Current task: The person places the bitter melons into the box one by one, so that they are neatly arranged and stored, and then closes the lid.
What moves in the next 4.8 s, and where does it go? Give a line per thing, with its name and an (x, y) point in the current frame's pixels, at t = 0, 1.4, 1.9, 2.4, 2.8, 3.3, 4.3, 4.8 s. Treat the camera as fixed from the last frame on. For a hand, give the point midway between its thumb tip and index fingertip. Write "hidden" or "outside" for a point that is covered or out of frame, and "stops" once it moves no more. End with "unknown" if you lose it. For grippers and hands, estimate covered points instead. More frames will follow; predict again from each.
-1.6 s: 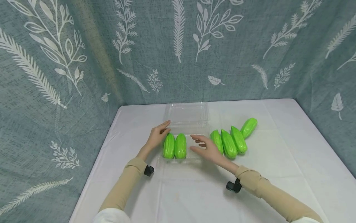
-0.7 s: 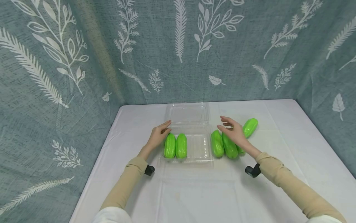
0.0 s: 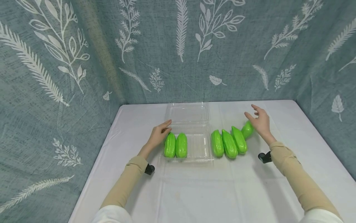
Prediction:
green bitter melon: (249, 129) (249, 127) (249, 127) (249, 127) (249, 128) (252, 127) (255, 119) (252, 118)
right hand: (240, 109) (243, 118) (243, 119) (243, 119) (244, 119) (248, 118) (253, 110) (249, 109)

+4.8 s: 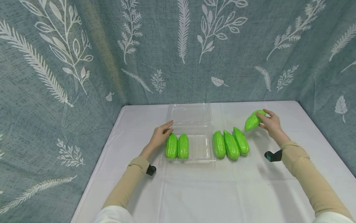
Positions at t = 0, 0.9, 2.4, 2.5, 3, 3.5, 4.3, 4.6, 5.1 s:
green bitter melon: (254, 120) (240, 119) (213, 128) (212, 129) (204, 133) (198, 137) (195, 142) (194, 143) (194, 145)
right hand: (252, 111) (236, 109) (208, 117) (206, 117) (198, 121) (191, 125) (187, 130) (186, 132) (186, 134)

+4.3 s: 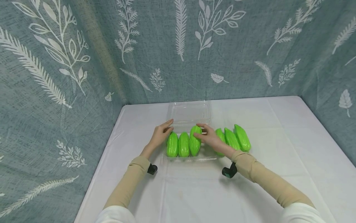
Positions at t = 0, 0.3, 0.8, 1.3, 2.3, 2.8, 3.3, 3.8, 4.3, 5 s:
right hand: (188, 129) (187, 130) (187, 132) (186, 133) (186, 133) (186, 134) (186, 133) (186, 133) (188, 132) (207, 121)

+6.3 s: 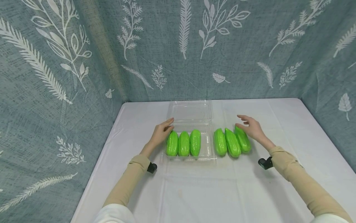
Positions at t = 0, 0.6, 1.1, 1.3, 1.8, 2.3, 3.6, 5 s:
green bitter melon: (243, 140) (243, 139) (243, 140) (243, 140) (243, 140) (247, 136) (240, 131) (220, 131)
right hand: (228, 120) (226, 128) (227, 129) (227, 129) (228, 128) (232, 125) (227, 119) (208, 119)

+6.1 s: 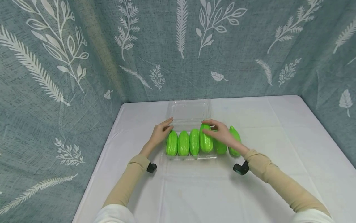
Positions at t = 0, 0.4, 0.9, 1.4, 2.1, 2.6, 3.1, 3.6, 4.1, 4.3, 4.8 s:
right hand: (195, 126) (192, 131) (191, 133) (193, 131) (193, 132) (193, 133) (204, 124) (217, 119) (225, 119) (224, 122) (221, 131)

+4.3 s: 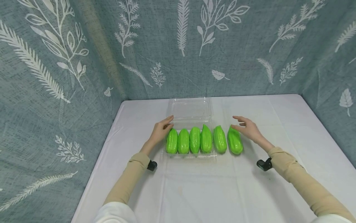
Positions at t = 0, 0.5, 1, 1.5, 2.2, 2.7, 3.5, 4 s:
green bitter melon: (235, 141) (235, 141) (235, 141) (235, 141) (235, 136) (237, 130) (220, 128) (210, 130)
right hand: (224, 121) (221, 130) (221, 131) (221, 131) (223, 125) (225, 120) (211, 117) (201, 119)

